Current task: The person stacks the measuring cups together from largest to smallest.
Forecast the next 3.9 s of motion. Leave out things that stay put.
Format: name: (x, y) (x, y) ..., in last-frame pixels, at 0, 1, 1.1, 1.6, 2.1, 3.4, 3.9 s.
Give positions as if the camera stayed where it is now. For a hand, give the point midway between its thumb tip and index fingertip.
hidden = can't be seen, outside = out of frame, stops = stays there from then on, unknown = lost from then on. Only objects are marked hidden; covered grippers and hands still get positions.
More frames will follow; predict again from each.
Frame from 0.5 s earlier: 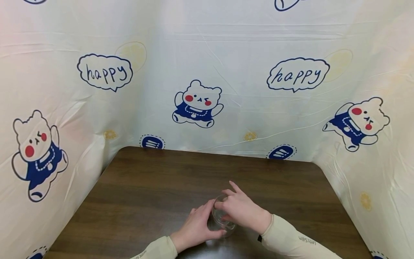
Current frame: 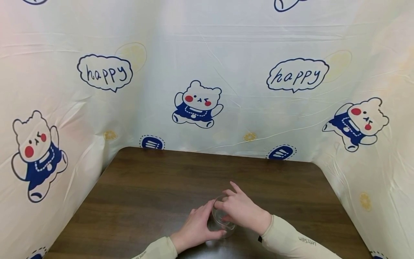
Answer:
right hand: (215, 216) (215, 214) (216, 213) (224, 210) (233, 206) (257, 198) (261, 198)

